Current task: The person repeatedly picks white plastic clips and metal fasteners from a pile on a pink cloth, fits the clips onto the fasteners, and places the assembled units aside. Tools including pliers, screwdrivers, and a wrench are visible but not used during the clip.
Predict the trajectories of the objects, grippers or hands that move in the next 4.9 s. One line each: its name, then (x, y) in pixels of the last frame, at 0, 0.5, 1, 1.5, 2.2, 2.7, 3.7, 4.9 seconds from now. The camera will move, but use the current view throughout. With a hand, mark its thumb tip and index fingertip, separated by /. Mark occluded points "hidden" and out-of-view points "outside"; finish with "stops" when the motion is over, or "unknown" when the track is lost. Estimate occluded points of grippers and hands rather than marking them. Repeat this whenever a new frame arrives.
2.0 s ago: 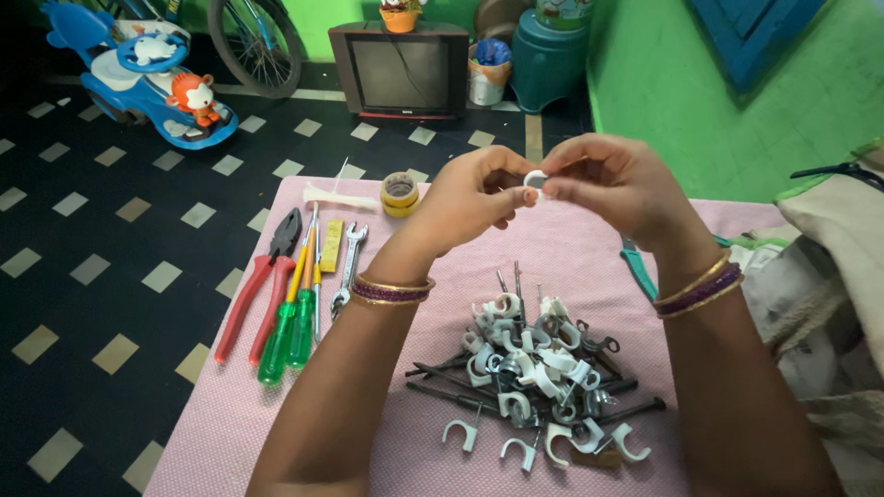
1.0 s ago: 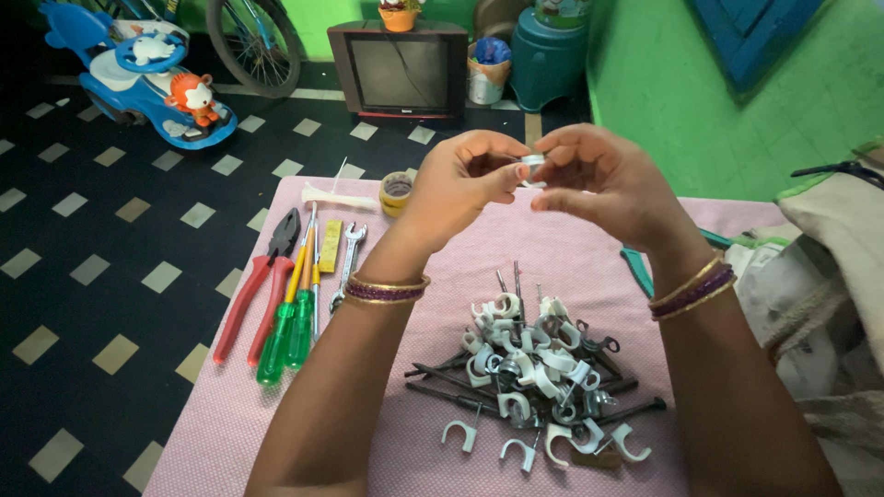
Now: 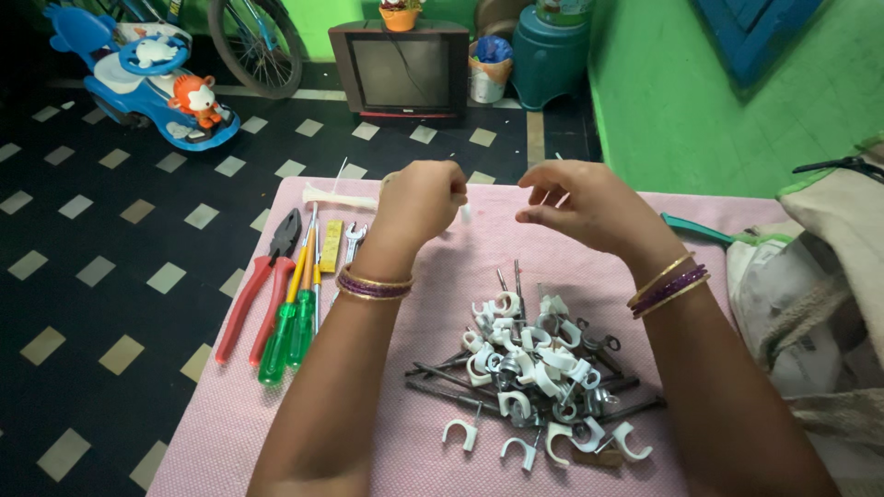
white plastic cable clip with nail: (552, 305) (552, 305) (552, 305) (549, 311) (543, 236) (569, 195) (566, 160) (558, 151)
left hand: (462, 196)/(460, 190) (472, 236)/(475, 209) (458, 212)/(460, 207) (495, 208)/(483, 191) (521, 221)/(539, 194) (552, 228)/(556, 177) (552, 187)/(550, 169) (543, 167)/(550, 155)
right hand: (517, 217)/(524, 188) (521, 222)/(525, 198) (526, 238)/(532, 217) (549, 311)/(539, 279) (566, 225)/(554, 216) (582, 164)/(573, 154) (586, 163)/(575, 139) (568, 157)/(568, 134)

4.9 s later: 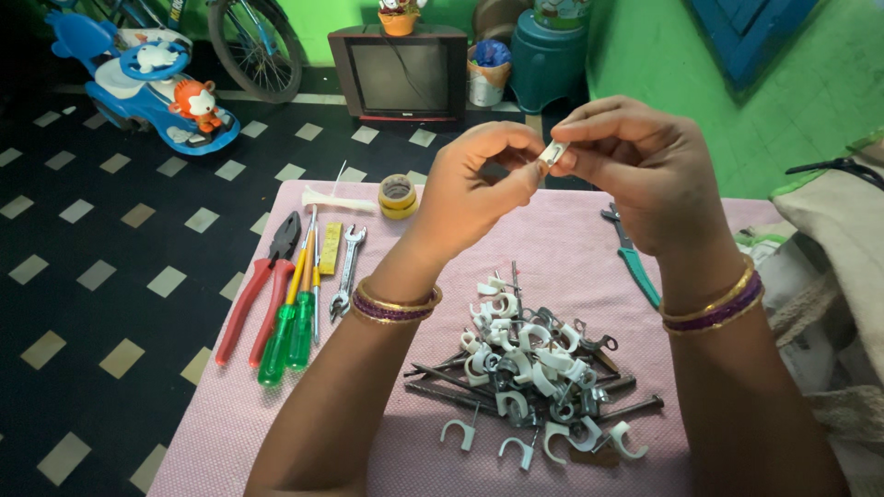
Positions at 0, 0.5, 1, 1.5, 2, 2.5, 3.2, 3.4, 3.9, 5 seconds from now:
white plastic cable clip with nail: (554, 153) (544, 163) (499, 192) hidden hidden hidden hidden hidden hidden hidden
white plastic cable clip with nail: (492, 287) (492, 287) (492, 287) (492, 287) (492, 287) (489, 288) (535, 176) (529, 185) hidden hidden
left hand: (541, 169)/(547, 157) (520, 164)/(537, 158) (489, 181)/(486, 176) (445, 196)/(442, 193) (449, 196)/(442, 191) (477, 204)/(464, 187) (530, 199)/(534, 156) (527, 197)/(533, 170) (451, 199)/(453, 200) (488, 265)/(499, 220)
right hand: (565, 159)/(564, 137) (560, 165)/(553, 144) (511, 199)/(520, 188) (533, 184)/(538, 178) (527, 187)/(534, 180) (497, 286)/(491, 268) (550, 168)/(543, 161) (545, 171)/(541, 162) (529, 188)/(531, 177) (504, 313)/(500, 284)

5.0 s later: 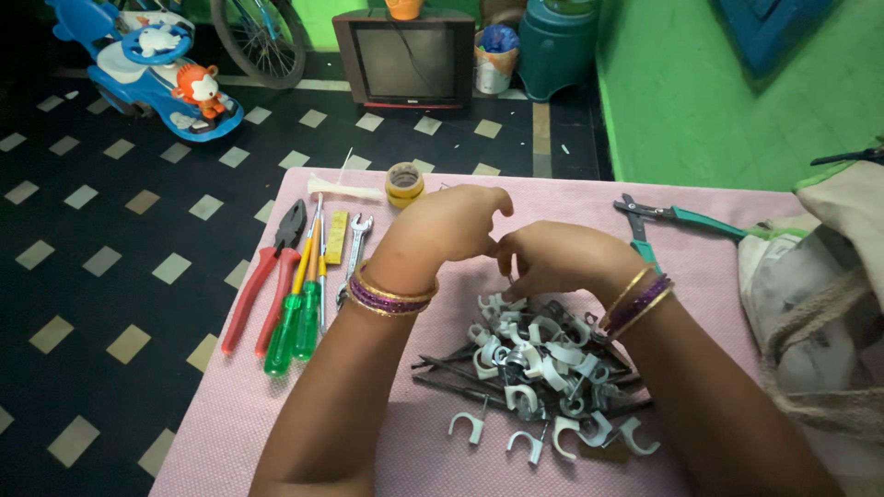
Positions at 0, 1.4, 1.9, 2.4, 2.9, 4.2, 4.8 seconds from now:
white plastic cable clip with nail: hidden (558, 160) (510, 169) (484, 199) hidden hidden hidden
left hand: (495, 254)/(505, 208) (554, 182)/(555, 138) (514, 189)/(508, 158) (484, 200)/(478, 186) (479, 203)/(485, 194) (488, 251)/(483, 205) (487, 253)/(483, 207)
right hand: (510, 303)/(506, 274) (572, 177)/(567, 146) (550, 175)/(554, 158) (547, 175)/(557, 164) (548, 182)/(557, 171) (512, 312)/(509, 295) (504, 353)/(493, 306)

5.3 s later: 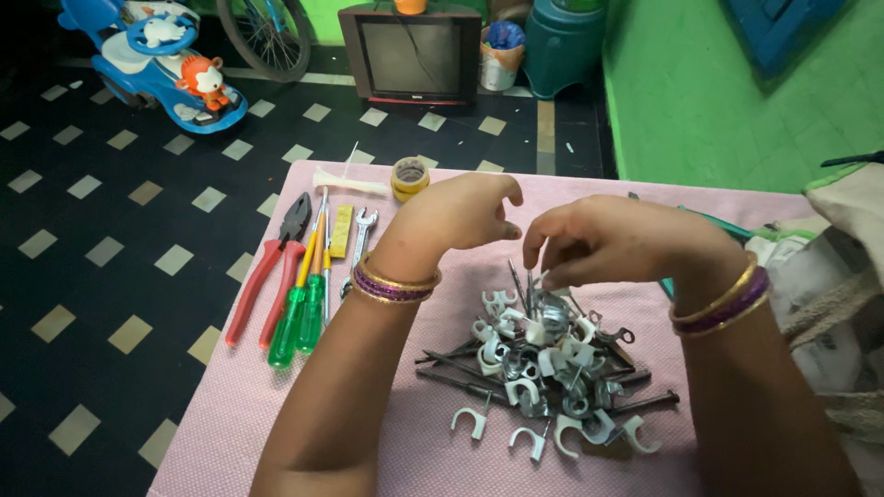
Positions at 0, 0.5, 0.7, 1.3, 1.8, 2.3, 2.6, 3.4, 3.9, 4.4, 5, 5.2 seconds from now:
white plastic cable clip with nail: (539, 283) (557, 264) (549, 204) (476, 161) hidden hidden hidden hidden hidden hidden hidden hidden
small white plastic cable clip: hidden hidden hidden hidden hidden hidden hidden hidden hidden (541, 173) (486, 195) (488, 197)
left hand: (515, 237)/(517, 201) (521, 240)/(522, 209) (540, 216)/(556, 193) (463, 160)/(463, 160) (442, 191)/(440, 189) (454, 179)/(454, 176) (481, 193)/(463, 179) (510, 207)/(492, 179) (507, 190)/(491, 178) (541, 176)/(535, 163) (486, 170)/(481, 170) (478, 172)/(476, 176)
right hand: (548, 289)/(532, 269) (557, 255)/(537, 239) (562, 197)/(554, 180) (551, 166)/(564, 158) (545, 175)/(558, 165) (516, 263)/(515, 242) (516, 322)/(501, 296) (536, 305)/(527, 282) (521, 291)/(517, 290) (538, 170)/(550, 158) (534, 178)/(553, 173) (533, 179)/(552, 175)

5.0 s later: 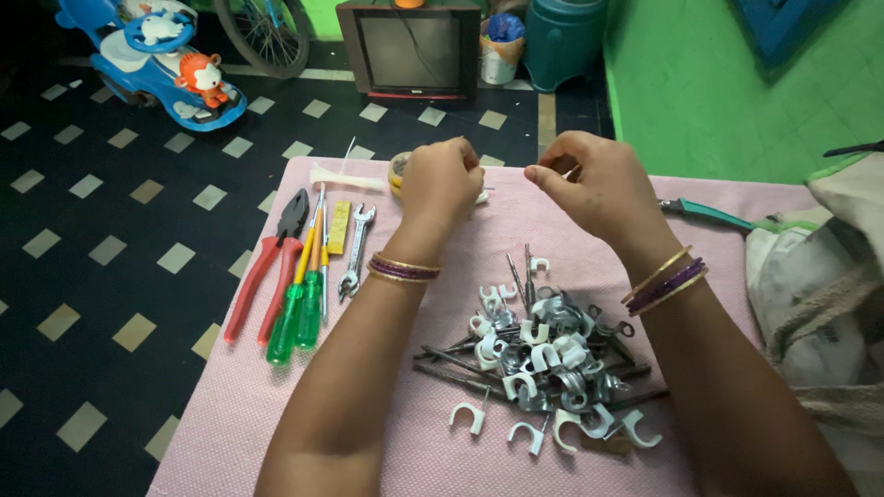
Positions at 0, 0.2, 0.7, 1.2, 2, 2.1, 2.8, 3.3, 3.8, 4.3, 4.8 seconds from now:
white plastic cable clip with nail: (518, 385) (518, 385) (518, 385) (518, 385) (482, 303) (495, 275) (533, 168) (509, 177) (506, 195) (489, 197) (487, 201)
left hand: (479, 166)/(475, 165) (471, 167)/(470, 172) (479, 157)/(468, 160) (498, 138)/(485, 143) (504, 137)/(491, 141) (509, 133)/(497, 134) (529, 163)/(530, 157) (506, 157)/(500, 148) (498, 162)/(487, 156) (499, 164)/(488, 160) (513, 165)/(496, 154)
right hand: (527, 173)/(546, 168) (526, 175)/(545, 170) (514, 193)/(533, 185) (496, 318)/(480, 308) (491, 303)/(484, 291) (517, 266)/(509, 256) (547, 158)/(552, 140) (530, 175)/(536, 176) (526, 201)/(533, 198) (512, 203)/(514, 193) (511, 287)/(504, 267)

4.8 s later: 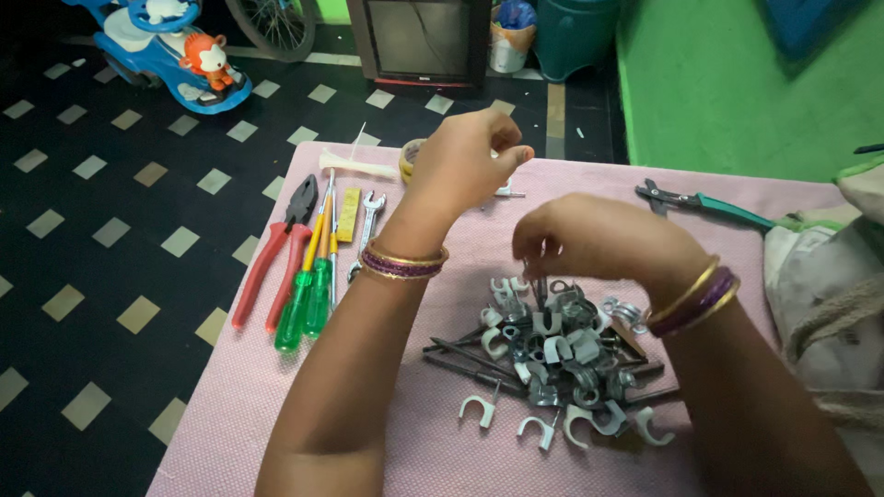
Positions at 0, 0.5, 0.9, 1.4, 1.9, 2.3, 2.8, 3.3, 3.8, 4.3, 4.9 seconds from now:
white plastic cable clip with nail: (493, 342) (507, 278) (519, 220) (556, 143) (522, 173) (516, 180) (504, 181) (504, 181) hidden hidden hidden
white plastic cable clip with nail: (478, 407) (478, 407) (478, 407) (478, 407) (478, 407) (478, 407) (478, 407) (526, 282) (576, 150) (564, 136) (516, 177)
left hand: (530, 154)/(512, 143) (530, 155)/(511, 144) (540, 139)/(531, 136) (562, 150)/(554, 134) (521, 167)/(520, 172) (518, 172)/(513, 174) (506, 122)/(495, 120) (516, 125)/(507, 124) (561, 153)/(553, 149) (547, 159)/(548, 151) (503, 172)/(507, 174)
right hand: (526, 279)/(518, 258) (486, 323)/(488, 321) (523, 215)/(520, 199) (558, 153)/(575, 148) (564, 155)/(579, 151) (566, 154)/(580, 150) (504, 322)/(495, 309) (468, 399)/(474, 391) (579, 148)/(569, 142) (587, 153)/(577, 117) (575, 151)/(575, 140)

